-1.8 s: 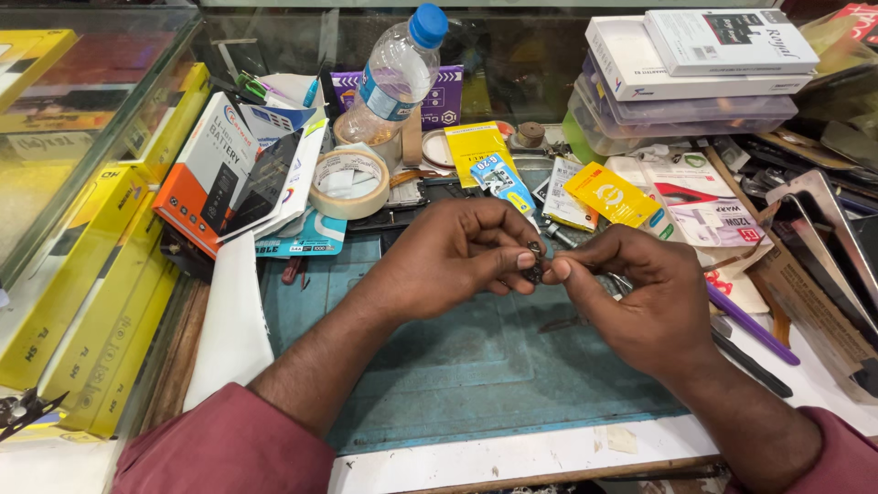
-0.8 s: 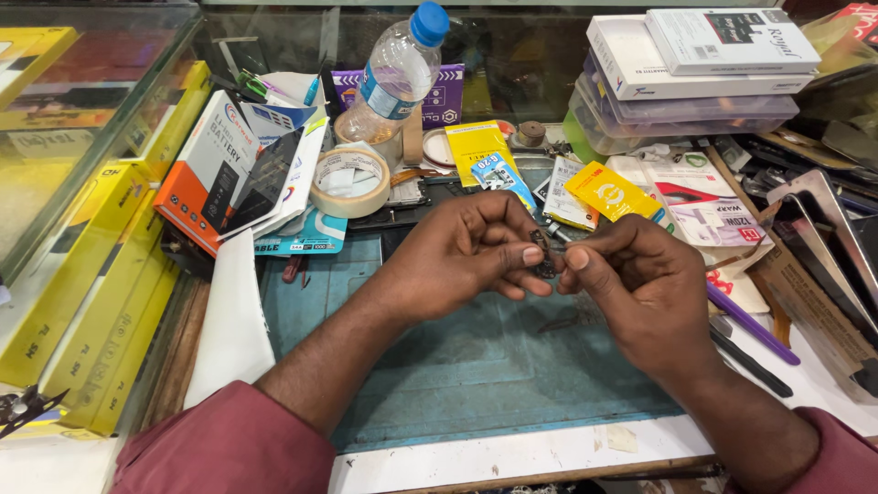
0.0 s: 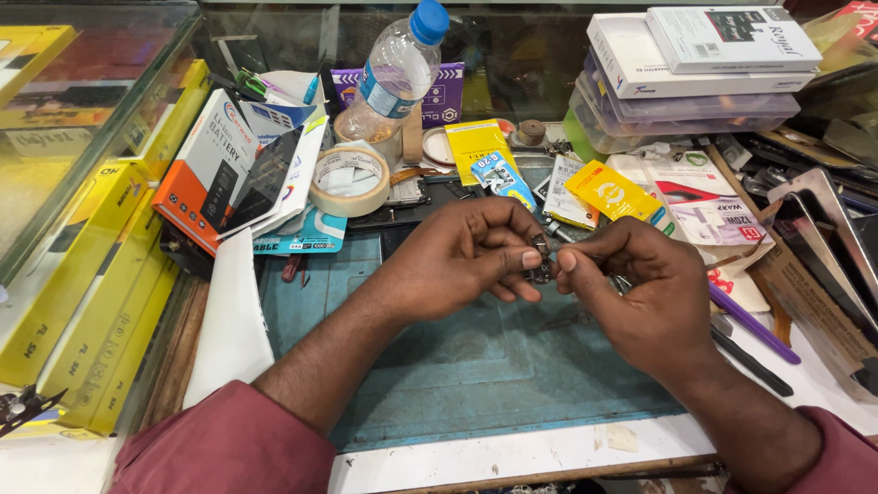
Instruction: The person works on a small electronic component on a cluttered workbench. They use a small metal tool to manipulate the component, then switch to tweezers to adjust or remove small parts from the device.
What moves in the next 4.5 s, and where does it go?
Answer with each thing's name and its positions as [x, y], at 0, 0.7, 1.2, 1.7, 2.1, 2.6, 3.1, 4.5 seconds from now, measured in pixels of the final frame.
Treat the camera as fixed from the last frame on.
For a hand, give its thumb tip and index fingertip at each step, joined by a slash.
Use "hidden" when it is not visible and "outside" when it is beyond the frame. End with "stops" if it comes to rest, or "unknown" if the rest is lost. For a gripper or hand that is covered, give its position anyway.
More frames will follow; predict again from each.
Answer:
small black circuit board: [540, 261] [528, 265] [525, 264] [523, 265] [522, 262] [512, 283] [503, 304] [497, 324]
small thin metal tool: [554, 255] [544, 259] [538, 262] hidden hidden hidden hidden [550, 326]
left hand: [532, 254]/[541, 251] [526, 244]/[521, 255] [524, 240]/[517, 251] [522, 246]/[524, 246] [519, 245]/[520, 242] [510, 279]/[510, 269] [500, 318]/[507, 311] [476, 345]/[495, 305]
right hand: [569, 263]/[574, 261] [558, 267]/[565, 264] [550, 277]/[547, 256] [550, 274]/[537, 256] [561, 262]/[546, 251] [632, 217]/[608, 199] [567, 299]/[557, 285] [568, 343]/[562, 319]

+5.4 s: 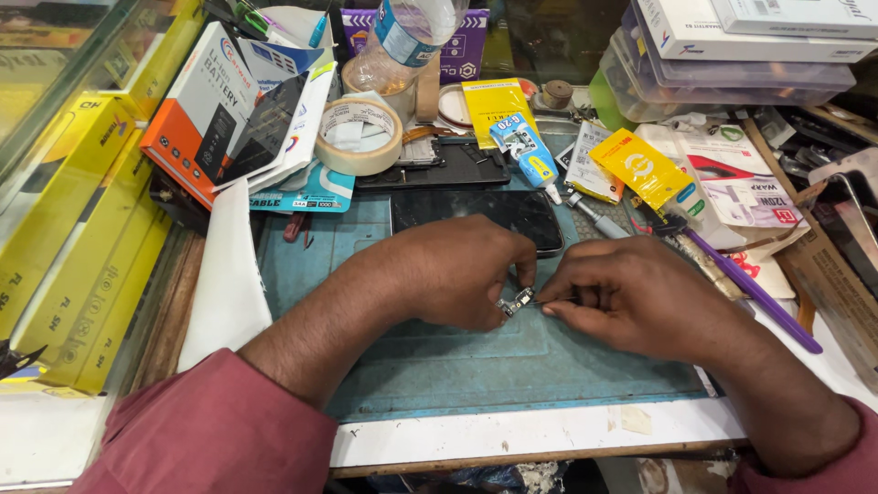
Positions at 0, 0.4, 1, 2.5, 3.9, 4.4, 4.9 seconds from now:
small black circuit board: [517, 302] [519, 310] [506, 324] stops
small thin metal tool: [538, 303] [536, 303] [541, 304] [514, 324] [520, 304] [517, 325] [517, 329]
left hand: [492, 318]/[520, 285] [491, 324]/[524, 291] [507, 302]/[505, 298] [498, 308]/[480, 306] [499, 306]/[483, 304] [507, 309]/[488, 302] [503, 306]/[490, 301]
right hand: [556, 320]/[545, 302] [553, 315]/[547, 298] [559, 313]/[552, 297] [530, 332]/[526, 318] [540, 317]/[529, 297] [532, 341]/[537, 327] [534, 340]/[537, 326]

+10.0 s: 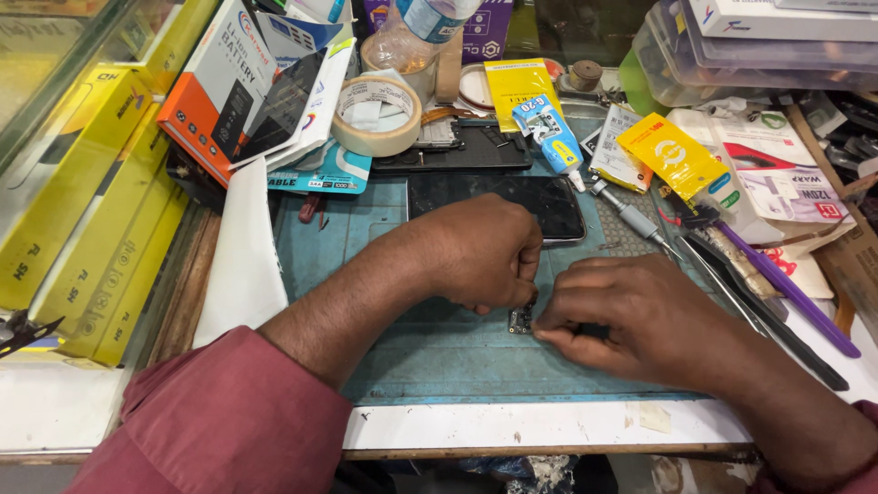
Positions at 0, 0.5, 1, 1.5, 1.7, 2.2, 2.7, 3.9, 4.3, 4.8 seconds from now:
right hand: [556, 345]/[557, 330] [556, 346]/[561, 331] [559, 338]/[568, 323] [559, 337]/[576, 321] [555, 336]/[571, 321] [552, 332]/[560, 321] [548, 330]/[556, 321] [550, 331]/[556, 314] [549, 331]/[555, 314] [559, 340]/[561, 321]

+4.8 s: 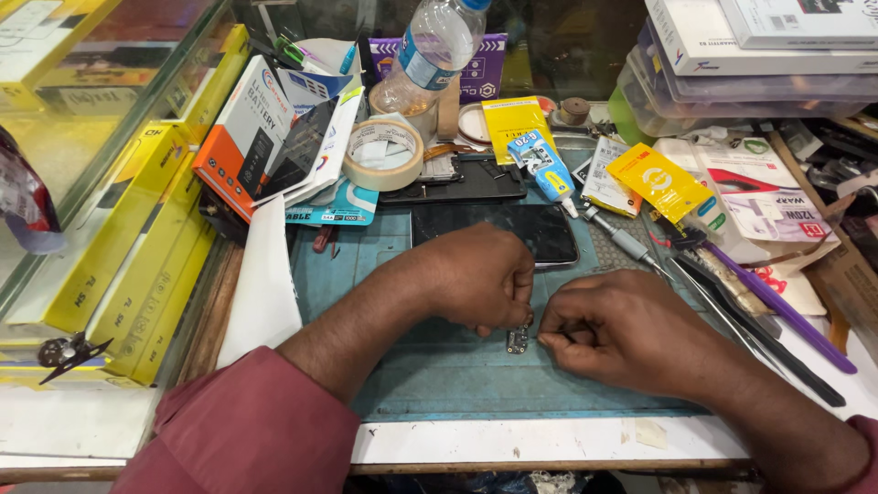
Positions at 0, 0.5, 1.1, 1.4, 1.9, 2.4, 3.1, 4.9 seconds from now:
right hand: [553, 353]/[555, 336] [546, 349]/[546, 334] [552, 344]/[553, 323] [558, 339]/[556, 322] [569, 343]/[575, 324] [566, 342]/[581, 328] [569, 334]/[579, 323] [579, 374]/[591, 371]

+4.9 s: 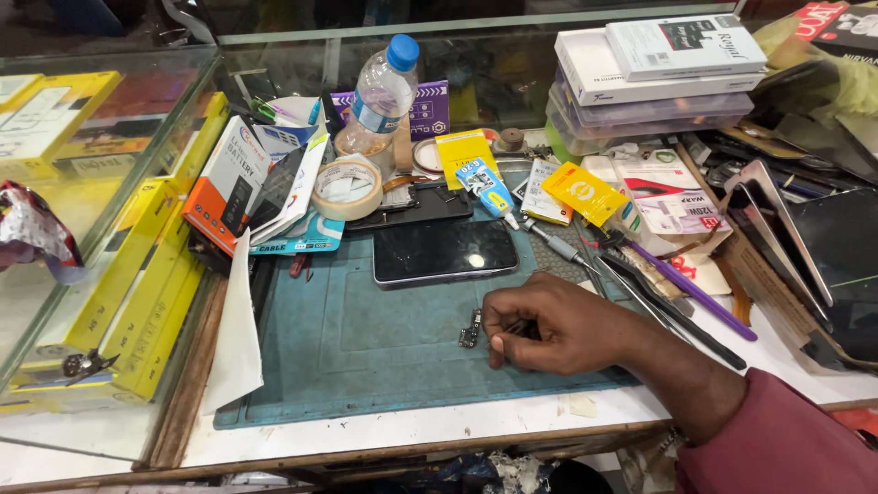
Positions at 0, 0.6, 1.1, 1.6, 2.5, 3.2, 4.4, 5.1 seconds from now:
small black circuit board: [472, 329] [472, 329] [472, 329] [472, 329] [454, 313] [455, 311] [478, 282] [479, 282]
right hand: [496, 347]/[508, 346] [495, 346]/[507, 343] [491, 331]/[501, 327] [499, 315]/[499, 307] [531, 266]/[531, 262] [532, 281]/[538, 270] [500, 287]/[498, 279] [498, 294]/[495, 284]

